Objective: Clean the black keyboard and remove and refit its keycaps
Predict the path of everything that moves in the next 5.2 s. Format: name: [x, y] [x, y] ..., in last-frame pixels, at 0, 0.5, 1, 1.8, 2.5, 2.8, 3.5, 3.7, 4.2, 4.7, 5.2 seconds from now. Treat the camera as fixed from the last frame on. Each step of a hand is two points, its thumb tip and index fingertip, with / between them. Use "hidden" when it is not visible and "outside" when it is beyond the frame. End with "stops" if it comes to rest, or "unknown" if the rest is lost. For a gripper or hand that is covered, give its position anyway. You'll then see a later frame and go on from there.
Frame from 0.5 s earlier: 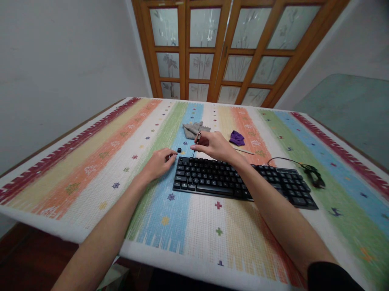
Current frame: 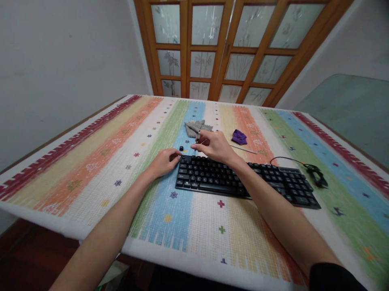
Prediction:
wire keycap puller: [198, 141] [198, 138] [202, 143] [196, 143] [201, 141] [204, 143] [200, 143] [197, 144] [197, 140] [199, 131] [195, 131]
black keycap: hidden hidden hidden hidden hidden hidden [195, 158] [195, 158] [195, 158] [194, 149] [191, 147]
left hand: [179, 158]/[182, 158] [179, 158]/[182, 159] [180, 158]/[182, 159] [180, 158]/[182, 159] [180, 158]/[182, 159] [180, 158]/[184, 155] [180, 158]/[184, 156] [181, 158]/[184, 156] [180, 158]/[185, 156] [181, 158]/[185, 157] [182, 153]/[187, 149]
right hand: [189, 146]/[198, 146] [191, 146]/[195, 145] [196, 147]/[199, 146] [192, 146]/[191, 148] [193, 147]/[199, 144] [197, 148]/[203, 146] [191, 147]/[198, 148] [189, 149]/[196, 151] [189, 144]/[195, 145] [191, 132]/[197, 133] [186, 136]/[193, 136]

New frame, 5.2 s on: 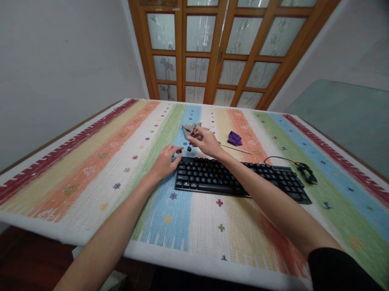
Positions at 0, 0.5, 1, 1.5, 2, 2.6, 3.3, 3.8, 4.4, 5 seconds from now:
wire keycap puller: [193, 133] [191, 134] [190, 132] [196, 130] [199, 131] [210, 134] [208, 144] [205, 145] [200, 144] [209, 142]
left hand: [181, 155]/[185, 150] [186, 153]/[187, 151] [186, 150]/[186, 148] [193, 152]/[190, 141] [192, 151]/[194, 145] [187, 151]/[190, 148] [186, 152]/[187, 151] [187, 153]/[186, 147] [181, 151]/[180, 153] [180, 159]/[182, 159]
right hand: [184, 138]/[190, 138] [183, 135]/[190, 137] [182, 133]/[188, 135] [188, 134]/[193, 134] [191, 139]/[196, 139] [204, 137]/[207, 136] [202, 148]/[207, 147] [198, 150]/[203, 150] [192, 149]/[199, 149] [201, 146]/[206, 145]

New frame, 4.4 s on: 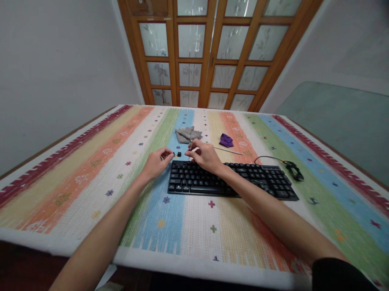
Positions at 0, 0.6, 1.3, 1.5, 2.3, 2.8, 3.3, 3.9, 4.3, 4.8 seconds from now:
wire keycap puller: [191, 148] [198, 145] [199, 151] [195, 153] [193, 147] [190, 138] [191, 140] [194, 139] [191, 140] [190, 139]
black keycap: hidden hidden [191, 163] [191, 163] [191, 163] [187, 153] stops
left hand: [173, 155]/[173, 157] [173, 163]/[175, 163] [173, 163]/[174, 164] [173, 163]/[174, 164] [173, 163]/[175, 163] [173, 163]/[176, 163] [173, 163]/[176, 163] [182, 158]/[184, 154] [185, 158]/[188, 156] [185, 158]/[187, 155]
right hand: [183, 153]/[190, 152] [191, 150]/[197, 148] [193, 157]/[198, 155] [187, 158]/[194, 156] [185, 146]/[192, 145] [183, 145]/[188, 142] [186, 151]/[188, 143] [187, 147]/[192, 141] [185, 149]/[188, 143] [184, 148]/[188, 142]

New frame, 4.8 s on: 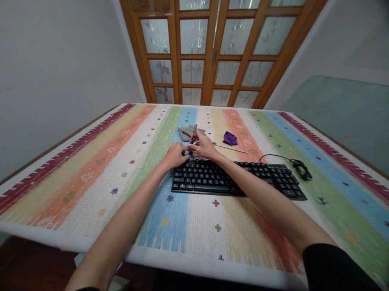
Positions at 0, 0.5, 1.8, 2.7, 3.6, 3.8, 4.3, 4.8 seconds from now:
wire keycap puller: [194, 137] [203, 132] [228, 123] [210, 140] [210, 144] [210, 147] [212, 151] [212, 153]
black keycap: [190, 152] [190, 144] [190, 151] stops
left hand: [188, 156]/[191, 154] [194, 148]/[194, 145] [187, 153]/[193, 154] [188, 155]/[194, 146] [186, 153]/[190, 147] [185, 148]/[187, 147] [188, 179]/[187, 157] [184, 196]/[190, 158]
right hand: [188, 146]/[191, 140] [193, 135]/[202, 131] [218, 127]/[224, 122] [202, 148]/[207, 141] [200, 153]/[207, 147] [201, 155]/[207, 149] [201, 157]/[209, 152] [202, 159]/[210, 154]

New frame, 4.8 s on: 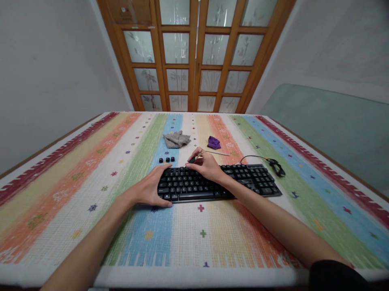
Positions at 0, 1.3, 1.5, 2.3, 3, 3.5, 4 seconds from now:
wire keycap puller: [194, 159] [187, 163] [181, 162] [179, 155] [179, 145] [184, 141] [187, 142]
black keycap: hidden [180, 173] [180, 173] [180, 173] [175, 162] [176, 157] [177, 155]
left hand: [169, 205]/[174, 165] [152, 174]/[160, 169] [151, 172]/[160, 169] [151, 173]/[160, 177] [153, 173]/[160, 179] [167, 166]/[167, 160] [179, 160]/[179, 159]
right hand: [185, 166]/[193, 160] [177, 170]/[186, 166] [173, 172]/[179, 166] [172, 165]/[177, 163] [172, 154]/[176, 151] [175, 147]/[180, 145] [177, 144]/[184, 145]

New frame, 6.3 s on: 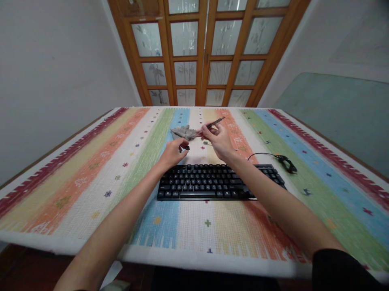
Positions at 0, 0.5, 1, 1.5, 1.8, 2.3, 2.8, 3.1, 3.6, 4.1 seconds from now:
wire keycap puller: [211, 125] [213, 140] [204, 149] [201, 154] [201, 154] [204, 154] [206, 157] [205, 159] [199, 156] [184, 156]
left hand: [187, 152]/[189, 147] [183, 154]/[190, 144] [182, 155]/[187, 144] [181, 155]/[187, 144] [181, 155]/[187, 144] [169, 145]/[169, 144] [162, 164]/[162, 170] stops
right hand: [201, 126]/[205, 128] [202, 148]/[206, 145] [195, 156]/[198, 155] [194, 161]/[196, 159] [192, 161]/[195, 160] [194, 163]/[196, 162] [195, 166]/[197, 163] [195, 166]/[198, 164] [189, 164]/[193, 162] [183, 166]/[184, 163]

